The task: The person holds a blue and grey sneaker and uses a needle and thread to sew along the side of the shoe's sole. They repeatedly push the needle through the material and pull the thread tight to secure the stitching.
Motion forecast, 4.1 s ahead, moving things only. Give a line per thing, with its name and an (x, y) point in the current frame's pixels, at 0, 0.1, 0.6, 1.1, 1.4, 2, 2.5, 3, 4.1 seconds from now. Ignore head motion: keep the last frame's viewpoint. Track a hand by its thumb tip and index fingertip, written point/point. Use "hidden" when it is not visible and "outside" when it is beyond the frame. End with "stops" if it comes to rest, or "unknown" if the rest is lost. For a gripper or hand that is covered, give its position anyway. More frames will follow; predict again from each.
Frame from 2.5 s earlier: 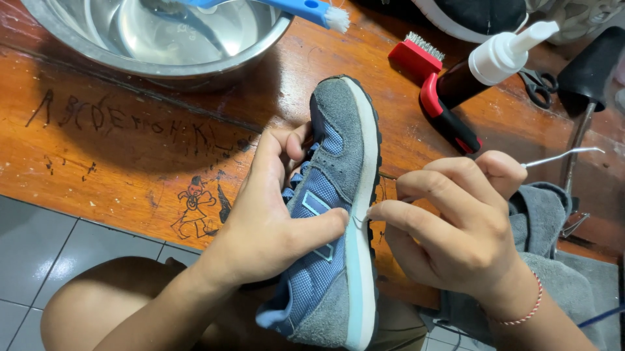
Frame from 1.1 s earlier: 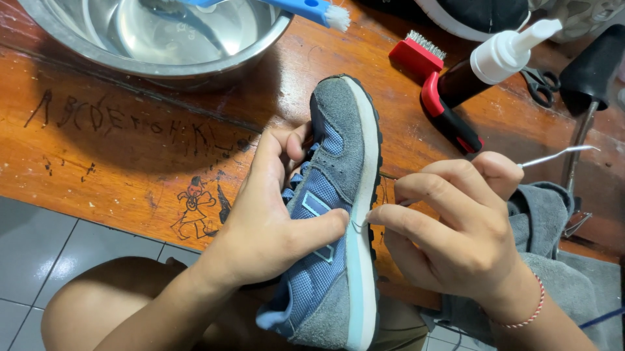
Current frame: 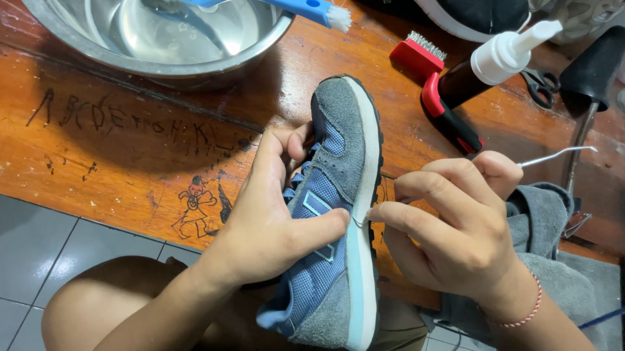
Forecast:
double-ended metal hook pick: (529, 163) (526, 161) (527, 163) (523, 161) (515, 162) (520, 162) (525, 163) (523, 164) (533, 165)
right hand: (400, 203)/(378, 215) (399, 207)/(376, 220) (396, 202)/(377, 216) (392, 202)/(374, 216) (389, 211)/(370, 225) (391, 203)/(372, 219) (394, 204)/(376, 216) (394, 208)/(375, 220) (399, 203)/(379, 216)

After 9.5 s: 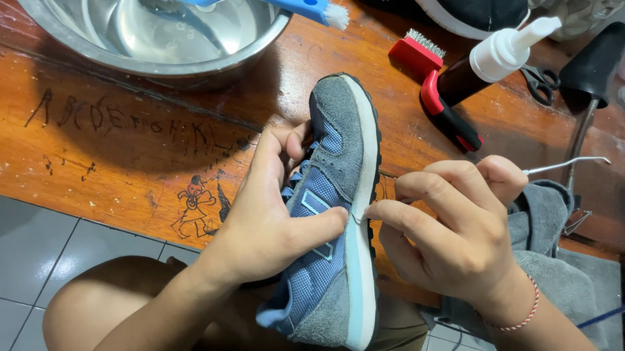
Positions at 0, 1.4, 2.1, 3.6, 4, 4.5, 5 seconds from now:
double-ended metal hook pick: (536, 171) (537, 170) (526, 166) (526, 165) (526, 164) (534, 166) (603, 159)
left hand: (341, 210)/(298, 165) (341, 211)/(297, 164) (342, 212)/(297, 164) (343, 212)/(297, 165) (342, 213)/(298, 165) (343, 211)/(299, 166) (334, 217)/(269, 162)
right hand: (392, 198)/(377, 215) (390, 198)/(374, 215) (382, 213)/(372, 222) (387, 212)/(373, 222) (387, 211)/(373, 222) (396, 199)/(378, 214) (441, 188)/(414, 198)

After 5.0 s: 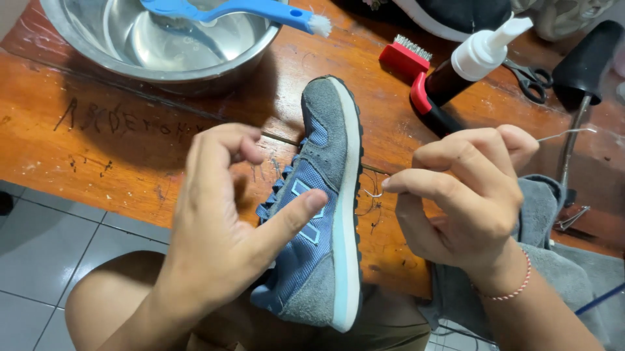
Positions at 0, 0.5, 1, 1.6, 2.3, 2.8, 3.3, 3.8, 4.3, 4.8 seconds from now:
blue and grey sneaker: (317, 187) (281, 204) (255, 170) (259, 209) (275, 226) (281, 238) (315, 212) (296, 204) (294, 188) (297, 186)
double-ended metal hook pick: (545, 138) outside outside (522, 145) (470, 182) (463, 182) (433, 184) (371, 203) (421, 139) (457, 156)
left hand: (315, 197)/(261, 152) (313, 299)/outside (252, 282)/(253, 291) (268, 320)/outside (285, 330)/outside (292, 323)/(233, 341) (320, 296)/(256, 298) (307, 219)/(290, 158) (297, 211)/(268, 157) (299, 207)/(269, 161)
right hand: (411, 172)/(389, 183) (467, 173)/(441, 182) (507, 163)/(479, 175) (457, 158)/(442, 141) (384, 201)/(423, 216) (379, 202)/(406, 211) (361, 208)/(363, 198) (337, 196)/(331, 187) (366, 224)/(356, 206) (367, 190)/(350, 211)

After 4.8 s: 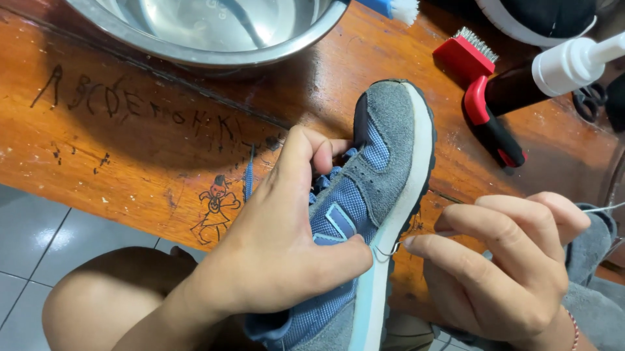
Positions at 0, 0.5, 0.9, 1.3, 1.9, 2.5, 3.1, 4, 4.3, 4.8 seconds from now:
double-ended metal hook pick: (593, 210) (589, 216) (600, 224) (609, 240) (614, 246) (606, 234) (607, 232) (604, 217) outside outside
right hand: (445, 228)/(414, 247) (434, 234)/(411, 247) (429, 231)/(413, 252) (436, 241)/(409, 253) (438, 239)/(413, 252) (435, 237)/(413, 253) (433, 237)/(408, 245) (414, 258)/(410, 238) (451, 236)/(437, 238) (453, 223)/(424, 235)

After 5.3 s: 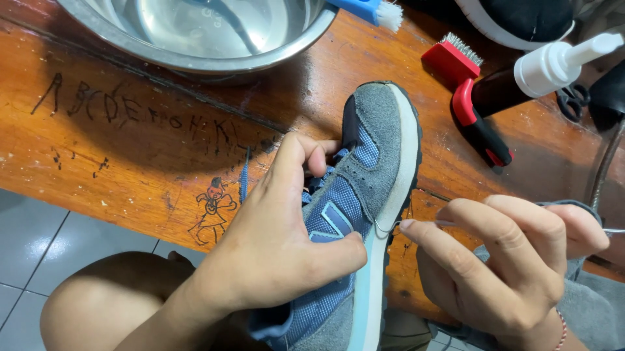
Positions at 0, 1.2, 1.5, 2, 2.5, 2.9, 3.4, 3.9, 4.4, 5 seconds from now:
double-ended metal hook pick: (611, 231) (616, 228) (616, 236) (615, 231) (619, 227) (617, 235) (599, 223) (594, 212) (600, 201) (591, 198)
right hand: (439, 216)/(404, 229) (438, 218)/(409, 227) (435, 219)/(409, 228) (435, 223)/(408, 227) (435, 225)/(411, 229) (435, 223)/(409, 229) (432, 228)/(401, 238) (430, 239)/(405, 242) (446, 219)/(414, 237) (443, 226)/(409, 234)

